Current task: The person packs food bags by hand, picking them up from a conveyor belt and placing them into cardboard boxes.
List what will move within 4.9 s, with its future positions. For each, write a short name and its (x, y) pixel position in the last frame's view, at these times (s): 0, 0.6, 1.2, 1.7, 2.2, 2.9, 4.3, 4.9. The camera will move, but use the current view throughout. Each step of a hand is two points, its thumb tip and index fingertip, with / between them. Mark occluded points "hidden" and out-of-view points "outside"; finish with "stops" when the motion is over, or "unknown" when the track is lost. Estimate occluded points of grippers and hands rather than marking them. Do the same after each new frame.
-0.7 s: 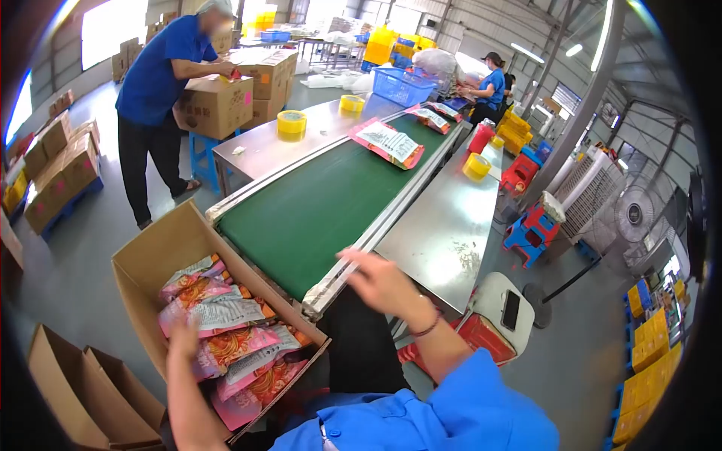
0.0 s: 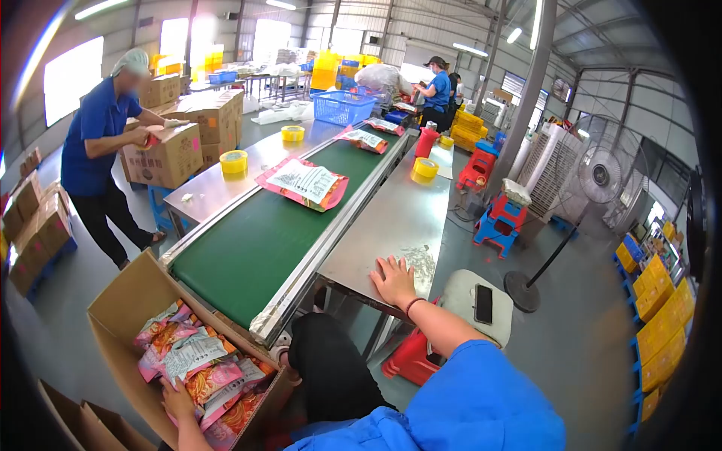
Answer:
pink food bag: (302, 183) (302, 183) (302, 183) (249, 220) (205, 261) (160, 324) (172, 340) (175, 343)
pink food bag: (363, 140) (363, 140) (363, 140) (363, 140) (363, 140) (273, 191) (215, 372) (215, 372)
left hand: (176, 380)/(159, 377) (182, 381)/(165, 376) (148, 334)/(143, 330) (205, 257)/(204, 258) (175, 293)/(183, 293) (160, 352)/(160, 339) (149, 331)/(135, 319) (144, 356)/(128, 346)
right hand: (373, 275)/(381, 259) (374, 275)/(383, 257) (375, 273)/(383, 257) (377, 272)/(385, 255) (361, 252)/(374, 224) (290, 191)/(287, 177) (250, 259)/(246, 234) (384, 275)/(397, 257)

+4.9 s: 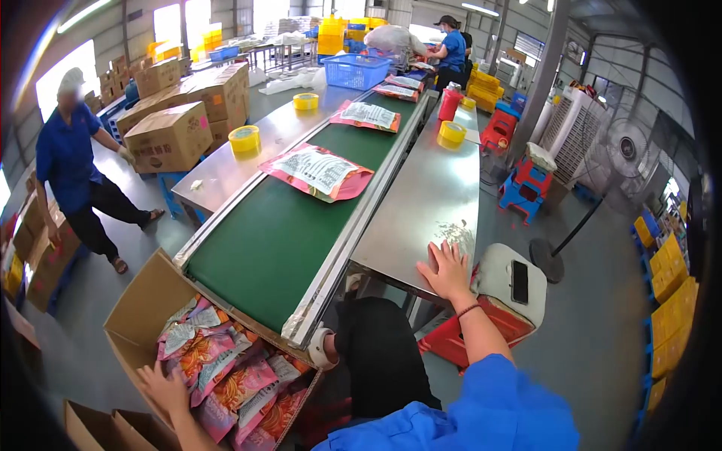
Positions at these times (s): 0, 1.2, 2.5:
pink food bag: (318, 173) (273, 230) (210, 352)
pink food bag: (367, 116) (367, 116) (93, 197)
left hand: (174, 374)/(155, 365) (205, 271)/(209, 277) (172, 334)/(176, 319)
right hand: (421, 268)/(434, 246) (281, 252)/(284, 213) (140, 236)/(132, 234)

